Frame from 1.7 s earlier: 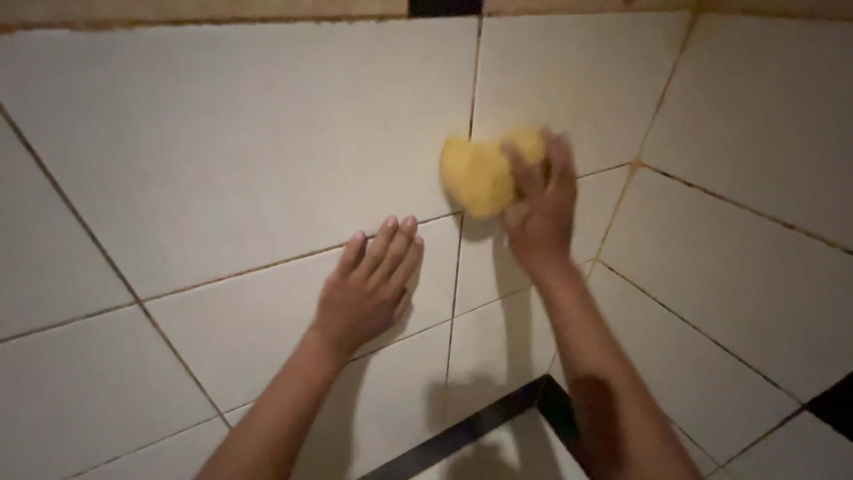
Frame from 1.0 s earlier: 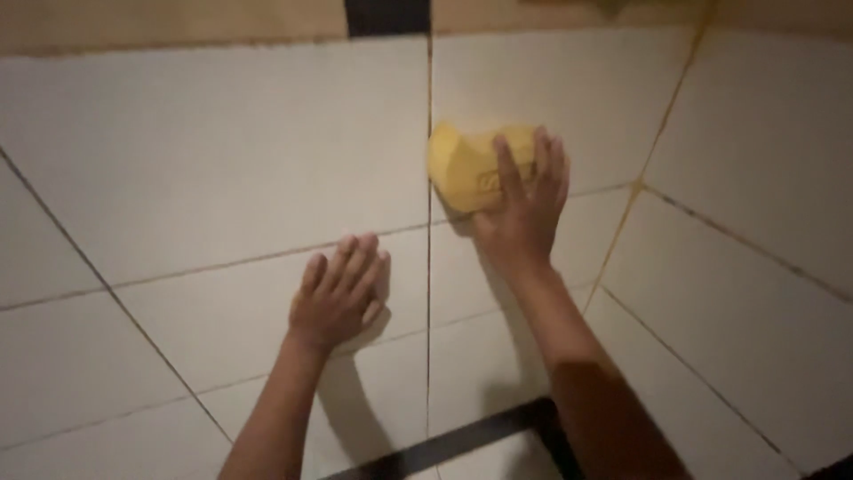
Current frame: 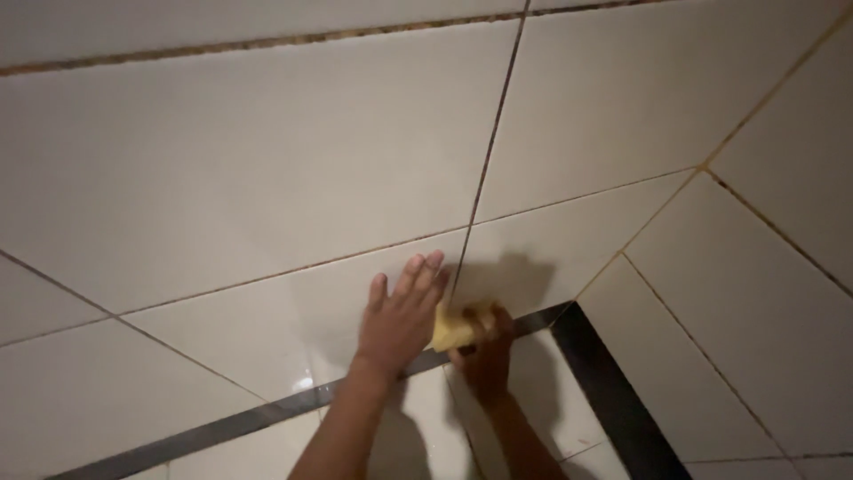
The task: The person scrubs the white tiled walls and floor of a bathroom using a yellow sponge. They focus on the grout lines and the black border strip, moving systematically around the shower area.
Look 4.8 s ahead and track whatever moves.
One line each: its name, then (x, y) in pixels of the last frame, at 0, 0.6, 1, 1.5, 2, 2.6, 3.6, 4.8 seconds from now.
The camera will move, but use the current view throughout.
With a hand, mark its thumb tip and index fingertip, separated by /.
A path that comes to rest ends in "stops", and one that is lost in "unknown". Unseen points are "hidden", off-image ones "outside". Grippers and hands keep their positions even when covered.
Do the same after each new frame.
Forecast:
yellow sponge: (468, 324) (552, 226) outside (642, 152) (495, 174) (508, 272) (442, 398) (640, 417)
left hand: (423, 297)/(440, 263) (444, 296)/(452, 266) (522, 187)/(542, 132) (530, 135)/(560, 59) (396, 143)/(404, 88) (448, 335)/(448, 297) (420, 433)/(431, 376) (616, 438)/(618, 390)
right hand: (451, 344)/(471, 309) (537, 257)/(558, 212) (693, 44)/outside (597, 201)/(657, 138) (486, 223)/(501, 166) (480, 301)/(500, 273) (445, 422)/(440, 386) (645, 446)/(664, 393)

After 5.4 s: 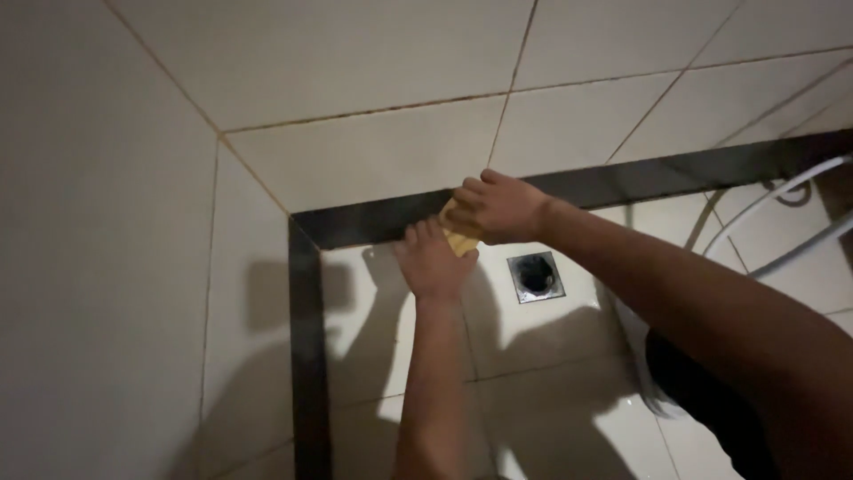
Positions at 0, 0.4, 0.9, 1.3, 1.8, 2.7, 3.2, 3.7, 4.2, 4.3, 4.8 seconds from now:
yellow sponge: (460, 229) (461, 244) (487, 255) (462, 295) (424, 370) (378, 341) (368, 338) (384, 362) (415, 319) (416, 318) (403, 340)
left hand: (473, 253)/(432, 222) (476, 263)/(431, 234) (502, 271)/(452, 240) (475, 310)/(427, 286) (433, 379)/(400, 370) (415, 377)/(384, 341) (478, 448)/(460, 404) (459, 434)/(423, 404) (445, 356)/(419, 328) (435, 366)/(414, 325) (421, 391)/(374, 363)
right hand: (474, 228)/(446, 214) (480, 242)/(450, 224) (510, 255)/(479, 239) (486, 299)/(451, 286) (449, 360)/(421, 363) (403, 323)/(394, 327) (370, 332)/(369, 318) (402, 354)/(388, 360) (431, 334)/(411, 309) (427, 330)/(406, 310) (389, 379)/(351, 375)

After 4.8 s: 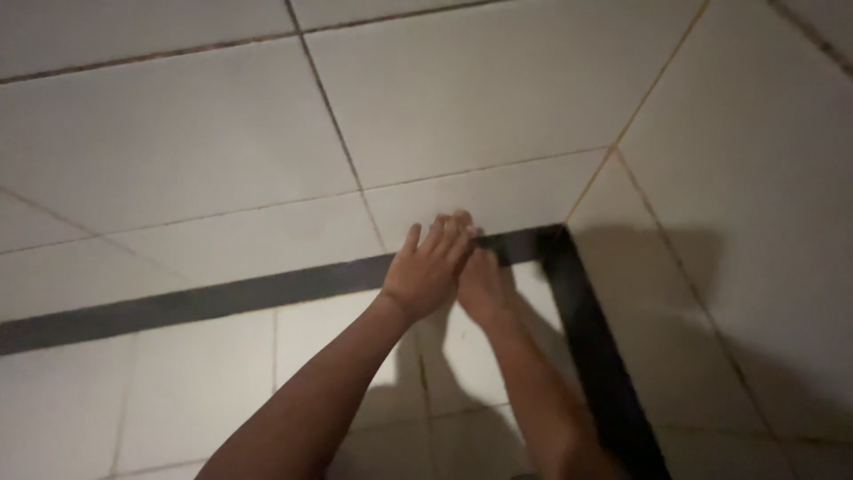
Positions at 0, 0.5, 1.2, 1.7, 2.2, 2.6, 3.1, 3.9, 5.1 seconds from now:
yellow sponge: (487, 256) (468, 252) (464, 253) (432, 242) (483, 184) (615, 93) outside (483, 215) (519, 273)
left hand: (453, 272)/(466, 226) (444, 277)/(448, 225) (423, 286)/(435, 252) (388, 293)/(395, 252) (462, 243)/(480, 199) (557, 144)/(632, 79) unknown
right hand: (457, 260)/(454, 231) (485, 249)/(472, 230) (483, 262)/(469, 241) (456, 241)/(438, 230) (493, 205)/(485, 184) (631, 119)/(649, 53) unknown

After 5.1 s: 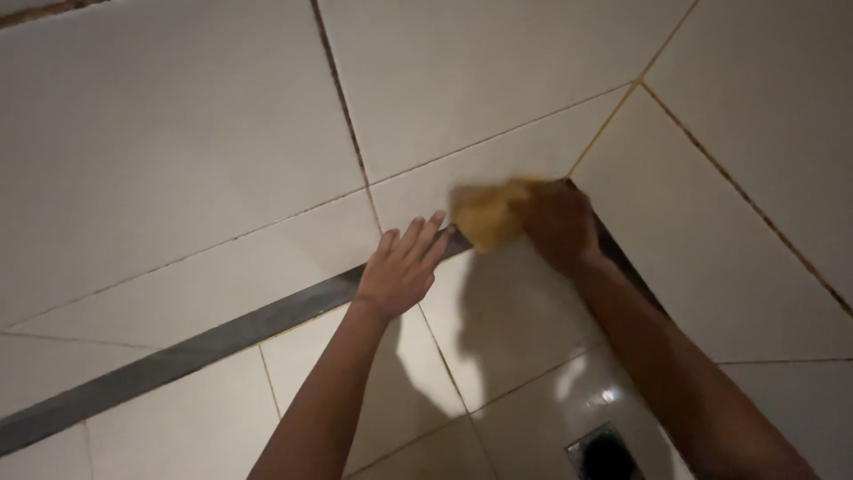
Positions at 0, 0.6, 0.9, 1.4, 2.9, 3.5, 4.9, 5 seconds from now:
yellow sponge: (501, 212) (481, 214) (467, 236) (484, 250) outside outside outside outside
left hand: (426, 265)/(446, 228) (416, 264)/(434, 230) (412, 273)/(425, 234) (437, 288)/(442, 253) outside outside outside outside
right hand: (525, 218)/(517, 202) (502, 224)/(493, 208) (491, 239)/(472, 223) (504, 254)/(491, 233) outside unknown

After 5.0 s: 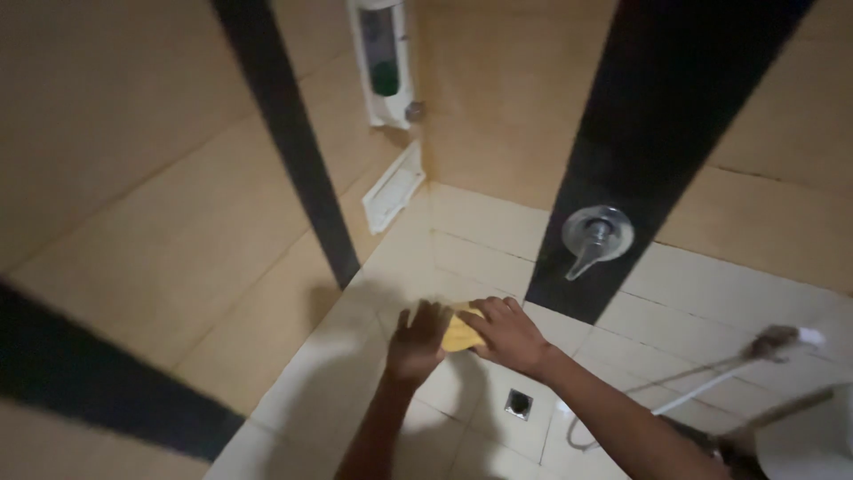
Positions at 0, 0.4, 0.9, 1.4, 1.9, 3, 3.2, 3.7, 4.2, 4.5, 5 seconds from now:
yellow sponge: (461, 328) (474, 281) (524, 246) (532, 231) (502, 230) (464, 228) (464, 209) (459, 207) (457, 220) (460, 256) (459, 297)
left hand: (436, 341)/(443, 307) (457, 304)/(460, 265) (505, 265)/(509, 232) (512, 249)/(520, 222) (477, 243)/(493, 221) (442, 231)/(451, 217) (443, 222)/(452, 204) (437, 217)/(448, 199) (439, 228)/(446, 213) (443, 265)/(447, 248) (446, 303)/(439, 297)
right hand: (477, 350)/(462, 314) (491, 297)/(477, 267) (541, 264)/(532, 235) (548, 246)/(542, 222) (515, 245)/(508, 219) (479, 240)/(476, 224) (481, 229)/(478, 208) (471, 221)/(471, 210) (474, 236)/(465, 217) (478, 270)/(468, 254) (481, 315)/(469, 302)

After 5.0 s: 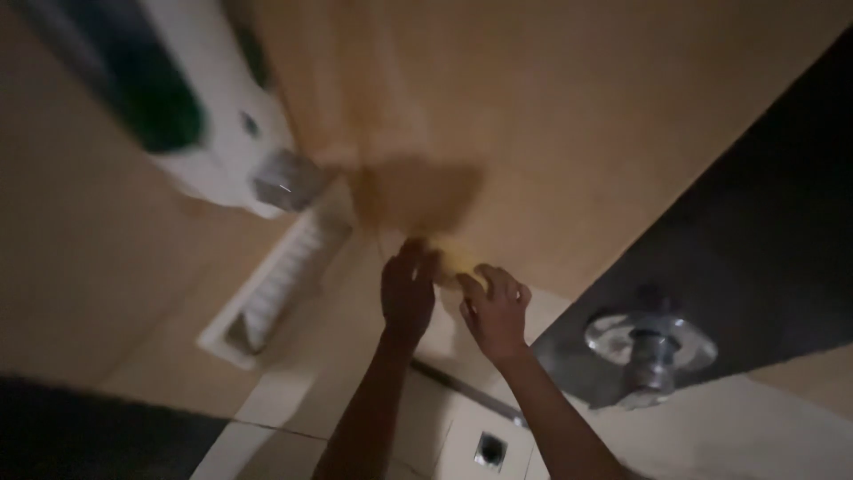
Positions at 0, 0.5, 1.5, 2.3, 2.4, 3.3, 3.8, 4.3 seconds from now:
yellow sponge: (453, 265) (390, 261) (387, 280) (353, 282) (357, 308) (370, 291) stops
left hand: (430, 262)/(428, 249) (369, 271)/(375, 249) (334, 301)/(345, 278) (315, 270)/(332, 247) (320, 277)/(332, 257) (318, 291)/(326, 285) (318, 276)/(329, 251) (326, 269)/(339, 243)
right hand: (468, 305)/(461, 280) (406, 301)/(397, 280) (386, 318)/(383, 296) (360, 312)/(355, 285) (371, 332)/(363, 305) (381, 320)/(375, 290) (390, 309)/(377, 286) (395, 319)/(380, 291)

